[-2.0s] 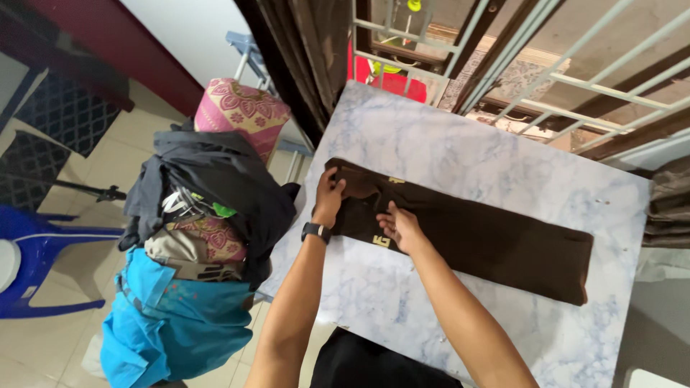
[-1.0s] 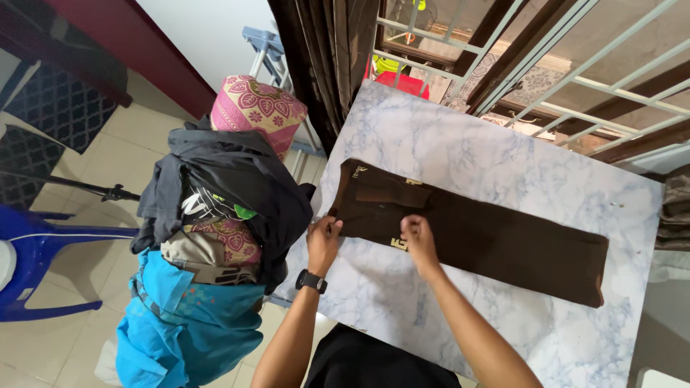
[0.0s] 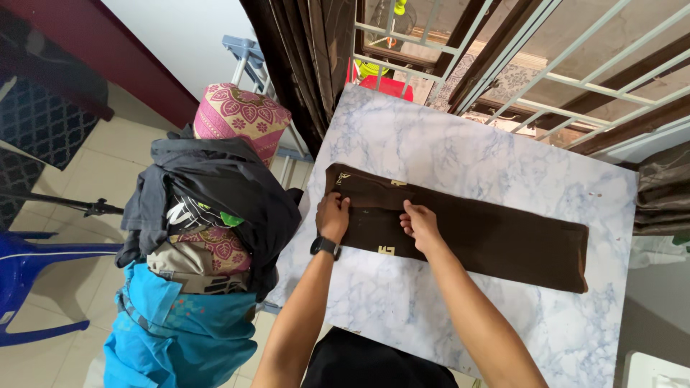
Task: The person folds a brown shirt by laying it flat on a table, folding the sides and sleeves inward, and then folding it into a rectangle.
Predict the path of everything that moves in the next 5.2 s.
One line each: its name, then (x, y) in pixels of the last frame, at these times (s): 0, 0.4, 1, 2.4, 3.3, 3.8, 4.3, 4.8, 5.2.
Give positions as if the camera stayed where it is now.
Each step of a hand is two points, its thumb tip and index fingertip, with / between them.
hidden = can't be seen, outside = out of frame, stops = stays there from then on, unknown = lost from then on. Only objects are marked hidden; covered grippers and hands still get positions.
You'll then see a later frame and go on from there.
left hand: (346, 197)/(340, 193) (353, 202)/(342, 190) (331, 228)/(322, 213) (356, 244)/(354, 236) (372, 219)/(372, 198) (359, 209)/(355, 189) (360, 209)/(356, 188) (421, 236)/(418, 212) (417, 237)/(412, 213)
right hand: (407, 201)/(406, 209) (396, 210)/(399, 218) (386, 248)/(388, 257) (392, 240)/(394, 244) (387, 230)/(400, 210) (387, 229)/(400, 210) (449, 239)/(464, 224) (566, 267)/(590, 261) (563, 264)/(587, 257)

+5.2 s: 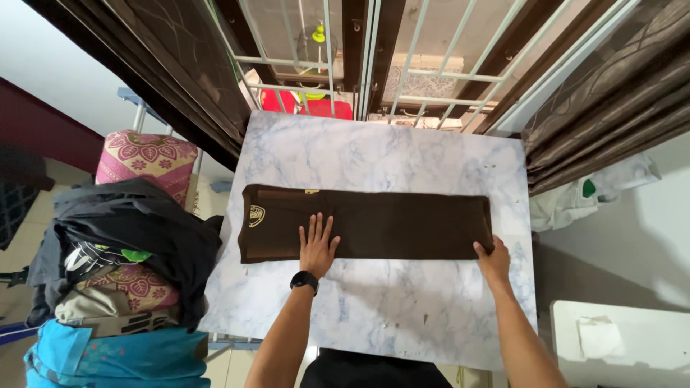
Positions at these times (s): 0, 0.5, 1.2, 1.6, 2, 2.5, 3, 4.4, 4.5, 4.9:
brown shirt: (367, 225) (370, 240) (354, 245) (354, 246) (354, 244) (355, 242) (352, 245) (342, 250) (347, 248) (352, 250)
left hand: (338, 237)/(330, 216) (337, 256)/(330, 233) (339, 260)/(331, 237) (339, 261)/(332, 238) (339, 262)/(332, 239) (338, 261)/(331, 239) (301, 248)/(275, 234) (238, 257)/(222, 242) (238, 258)/(223, 241) (274, 260)/(264, 241)
right hand: (473, 238)/(494, 227) (479, 260)/(488, 264) (438, 271)/(437, 262) (441, 277)/(441, 269) (441, 269)/(446, 262) (444, 252)/(462, 245) (445, 252)/(451, 246) (430, 243)/(438, 236) (439, 243)/(447, 238) (442, 256)/(464, 246)

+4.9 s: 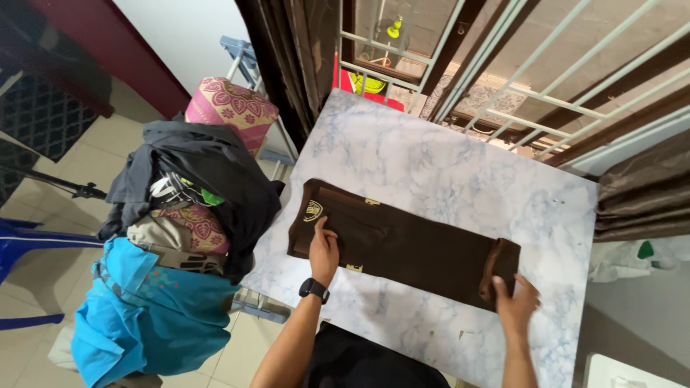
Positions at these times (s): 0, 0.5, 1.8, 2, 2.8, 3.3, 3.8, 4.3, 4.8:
left hand: (329, 237)/(324, 217) (363, 250)/(357, 228) (361, 252)/(356, 229) unknown
right hand: (493, 273)/(517, 269) (480, 280)/(502, 268) (492, 288)/(498, 281) (500, 293)/(505, 285) (479, 285)/(483, 280) (488, 289)/(487, 280) (491, 291)/(509, 276) (504, 293)/(509, 280) (502, 291)/(506, 280)

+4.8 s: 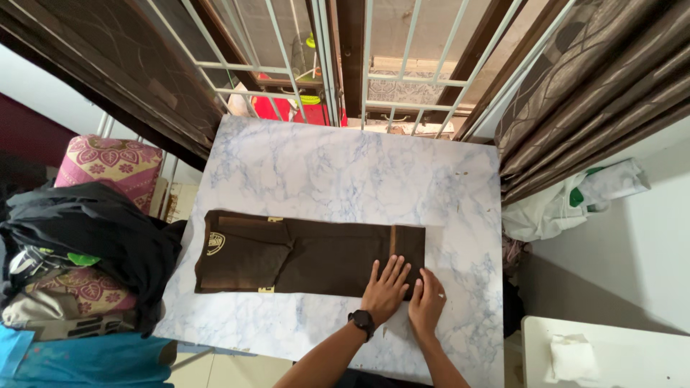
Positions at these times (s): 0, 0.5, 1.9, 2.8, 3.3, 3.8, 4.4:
left hand: (406, 285)/(407, 263) (409, 294)/(405, 268) (402, 306)/(407, 283) (403, 309)/(408, 287) (404, 310)/(408, 286) (408, 311)/(406, 286) (346, 268)/(336, 247)
right hand: (419, 282)/(422, 270) (404, 250)/(408, 229) (395, 252)/(394, 230) (403, 249)/(410, 226) (401, 228)/(412, 208) (415, 258)/(433, 243) (414, 258)/(433, 253)

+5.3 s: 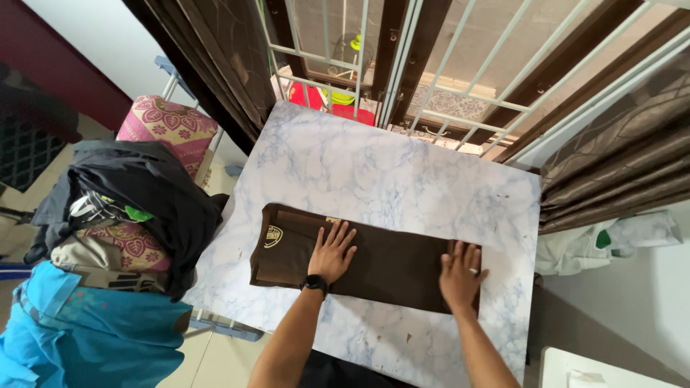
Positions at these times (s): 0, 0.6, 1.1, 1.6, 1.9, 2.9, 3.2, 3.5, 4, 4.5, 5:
brown shirt: (369, 261) (369, 261) (369, 261) (369, 261) (369, 261) (369, 261) (369, 261) (369, 261) (369, 261) (368, 261) (314, 257)
left hand: (354, 249)/(353, 229) (357, 248)/(356, 229) (357, 248)/(357, 229) (357, 248)/(358, 228) (357, 248)/(357, 228) (357, 247)/(356, 228) (356, 248)/(356, 228) (356, 247)/(356, 227) (357, 247)/(357, 227) (366, 252)/(359, 226) (367, 254)/(368, 243)
right hand: (447, 254)/(464, 240) (390, 256)/(398, 236) (365, 249)/(372, 228) (400, 241)/(413, 224) (365, 259)/(371, 238) (387, 254)/(395, 233) (359, 259)/(364, 238) (385, 243)/(393, 223) (470, 250)/(482, 243) (466, 278)/(475, 280) (362, 278)/(371, 268)

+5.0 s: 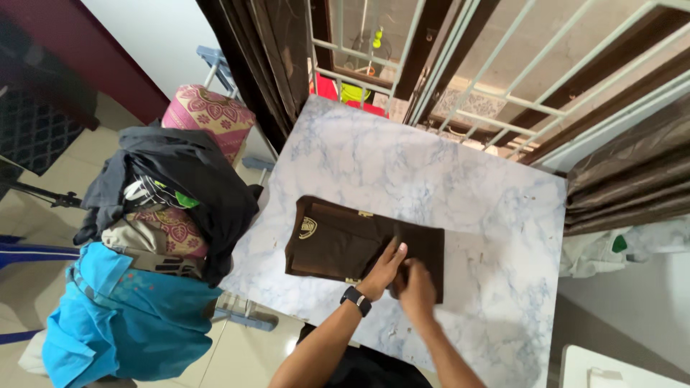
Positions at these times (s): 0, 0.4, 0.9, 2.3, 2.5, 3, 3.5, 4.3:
brown shirt: (369, 249) (358, 247) (345, 244) stops
left hand: (405, 250)/(403, 239) (372, 236)/(376, 226) (322, 213)/(327, 212) (318, 220)/(309, 203) (339, 240)/(337, 221) (338, 227)/(332, 207) (318, 209)/(310, 204) (311, 206)/(305, 199)
right hand: (397, 273)/(406, 264) (364, 288)/(366, 271) (310, 271)/(306, 257) (358, 241)/(361, 230) (372, 236)/(383, 219) (375, 236)/(385, 222) (381, 231)/(394, 217) (390, 228)/(400, 217)

